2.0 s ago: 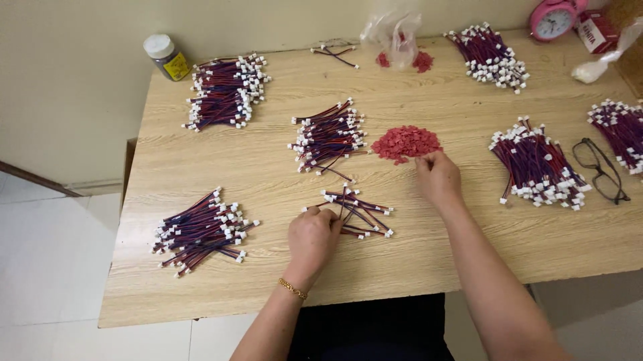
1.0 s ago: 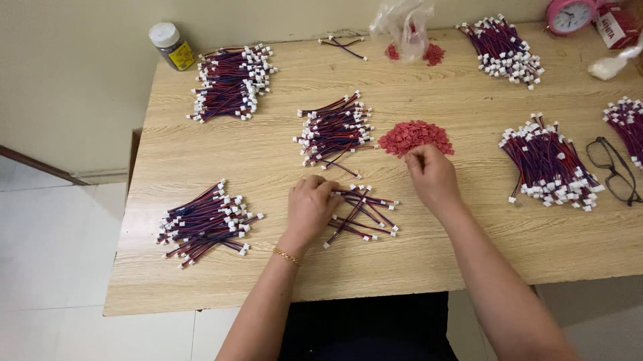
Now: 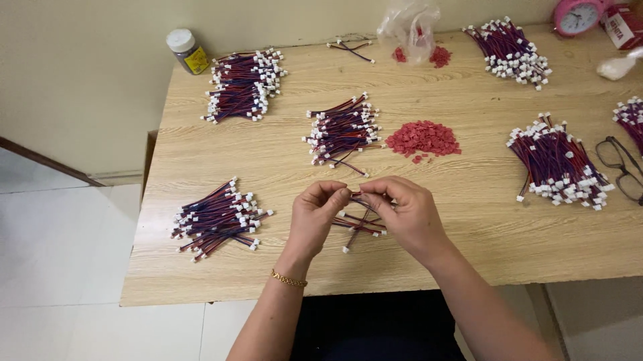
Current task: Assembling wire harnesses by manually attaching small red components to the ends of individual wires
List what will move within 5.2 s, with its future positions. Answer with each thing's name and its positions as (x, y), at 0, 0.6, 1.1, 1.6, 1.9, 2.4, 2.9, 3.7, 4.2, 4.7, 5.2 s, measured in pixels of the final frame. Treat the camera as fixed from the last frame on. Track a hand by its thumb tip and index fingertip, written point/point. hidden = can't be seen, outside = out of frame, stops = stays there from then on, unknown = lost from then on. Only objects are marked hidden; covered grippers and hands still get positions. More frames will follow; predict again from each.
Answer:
red and blue wire with white connectors: (359, 196) (354, 195) (355, 199) (357, 200) (357, 201) (352, 201) (354, 198) (355, 205) (344, 149) hidden hidden
red and blue wire with white connectors: (358, 227) (358, 227) (358, 227) (358, 227) (358, 227) (358, 227) (358, 227) (358, 227) (358, 227) (358, 227) (373, 202)
left hand: (348, 192)/(345, 186) (342, 194)/(344, 184) (347, 199)/(343, 185) (351, 200)/(346, 185) (350, 201)/(347, 186) (347, 202)/(344, 188) (350, 198)/(347, 183) (353, 209)/(352, 193) (323, 149)/(322, 141) (358, 210)/(352, 202) (351, 230)/(348, 227)
right hand: (365, 195)/(361, 188) (357, 195)/(354, 189) (355, 201)/(348, 192) (359, 202)/(351, 194) (360, 203)/(351, 195) (356, 208)/(348, 196) (358, 205)/(350, 194) (353, 210)/(351, 202) (423, 162)/(431, 155) (430, 161)/(433, 158) (425, 177)/(426, 171)

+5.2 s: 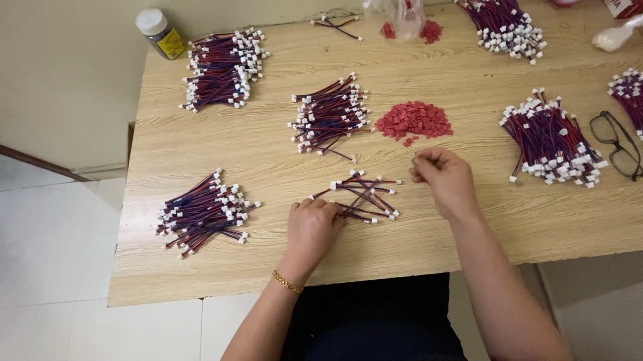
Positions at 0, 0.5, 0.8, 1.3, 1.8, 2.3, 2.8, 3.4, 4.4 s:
red and blue wire with white connectors: (358, 200) (353, 203) (357, 169) (359, 160) (332, 197) (337, 198) (340, 200) (339, 208) (350, 213)
left hand: (342, 220)/(339, 216) (340, 218)/(335, 212) (332, 196)/(326, 184) (329, 189)/(324, 170) (333, 195)/(330, 177) (333, 196)/(331, 174) (336, 198)/(334, 176) (341, 210)/(336, 186) (355, 234)/(360, 204)
right hand: (417, 162)/(419, 155) (381, 188)/(380, 178) (358, 198)/(357, 185) (335, 189)/(335, 183) (336, 201)/(333, 196) (341, 202)/(335, 196) (343, 203)/(335, 196) (345, 216)/(335, 211) (349, 232)/(352, 228)

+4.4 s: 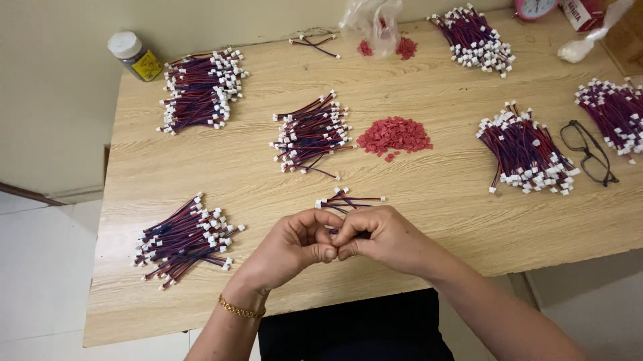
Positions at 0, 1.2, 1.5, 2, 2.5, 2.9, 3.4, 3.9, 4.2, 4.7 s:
red and blue wire with white connectors: (335, 237) (309, 156) (306, 156) stops
red and blue wire with white connectors: (354, 199) (354, 199) (354, 199) (345, 203) (345, 200) (330, 196) (325, 206) (323, 219) (324, 226) (319, 231)
left hand: (341, 255)/(344, 224) (308, 160)/(309, 156) (307, 166)/(309, 157) (328, 207)/(323, 198) (326, 208)/(325, 204) (323, 201)/(324, 192) (316, 199)/(317, 189) (318, 209)/(316, 193) (323, 216)/(320, 198) (322, 222)/(318, 196)
right hand: (334, 255)/(337, 250) (377, 155)/(381, 151) (372, 171)/(374, 165) (372, 195)/(370, 187) (362, 198)/(363, 188) (347, 210)/(349, 194) (327, 208)/(327, 201) (327, 222)/(324, 215) (330, 229)/(325, 225) (327, 234)/(319, 227)

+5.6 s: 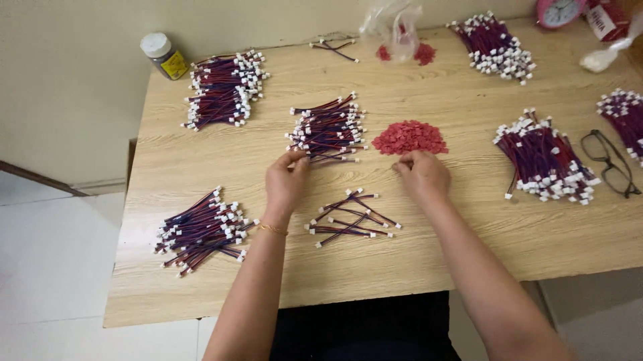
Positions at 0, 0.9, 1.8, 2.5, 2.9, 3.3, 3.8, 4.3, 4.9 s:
red and blue wire with white connectors: (350, 200) (347, 204) (343, 199) (342, 205) (337, 212) (340, 232) (353, 189) (328, 166) (328, 166)
left hand: (311, 164)/(309, 157) (324, 213)/(321, 206) (329, 198)/(329, 185) (336, 207)/(331, 195) (334, 212)/(329, 199) (342, 247)/(342, 223) (336, 193)/(334, 178) (318, 182)/(320, 173) (351, 198)/(348, 192)
right hand: (398, 167)/(402, 161) (404, 160)/(408, 161) (345, 210)/(342, 199) (340, 210)/(339, 207) (337, 217)/(334, 212) (338, 250)/(340, 242) (375, 186)/(373, 181) (405, 158)/(411, 152) (422, 154)/(422, 150)

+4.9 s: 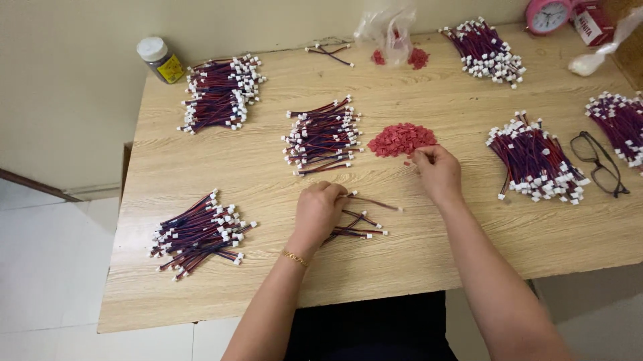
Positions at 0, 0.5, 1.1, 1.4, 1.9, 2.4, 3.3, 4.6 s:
red and blue wire with white connectors: (376, 203) (346, 195) (345, 199) (349, 205) (351, 208) (350, 208) (330, 194) (328, 208)
left hand: (348, 200)/(345, 194) (336, 194)/(332, 188) (336, 198)/(334, 188) (336, 202)/(335, 191) (328, 204)/(326, 195) (325, 202)/(324, 194) (319, 195)/(318, 187) (322, 206)/(318, 191)
right hand: (417, 156)/(418, 152) (361, 191)/(362, 180) (352, 205)/(350, 191) (363, 198)/(362, 190) (428, 162)/(423, 152) (359, 163)/(361, 154) (335, 203)/(335, 187) (331, 213)/(325, 206)

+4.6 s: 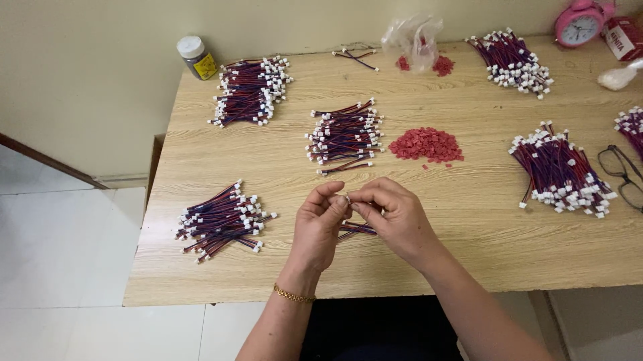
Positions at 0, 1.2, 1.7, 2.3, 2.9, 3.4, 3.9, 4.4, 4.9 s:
red and blue wire with white connectors: (350, 200) (352, 210) (361, 187) (346, 164) stops
red and blue wire with white connectors: hidden (361, 192) (361, 192) (356, 194) (375, 175) (354, 195) (353, 206) (349, 211) (349, 211)
left hand: (344, 198)/(340, 184) (350, 215)/(349, 193) (357, 187)/(355, 171) (346, 204)/(345, 190) (357, 195)/(353, 187) (345, 192)/(345, 183) (348, 203)/(340, 187) (349, 210)/(342, 191) (347, 211)/(342, 191)
right hand: (353, 203)/(348, 196) (355, 218)/(353, 212) (373, 185)/(373, 179) (423, 161)/(429, 163) (395, 188)/(394, 184) (362, 205)/(357, 190) (353, 207)/(353, 202) (354, 214)/(348, 208) (350, 216)/(345, 208)

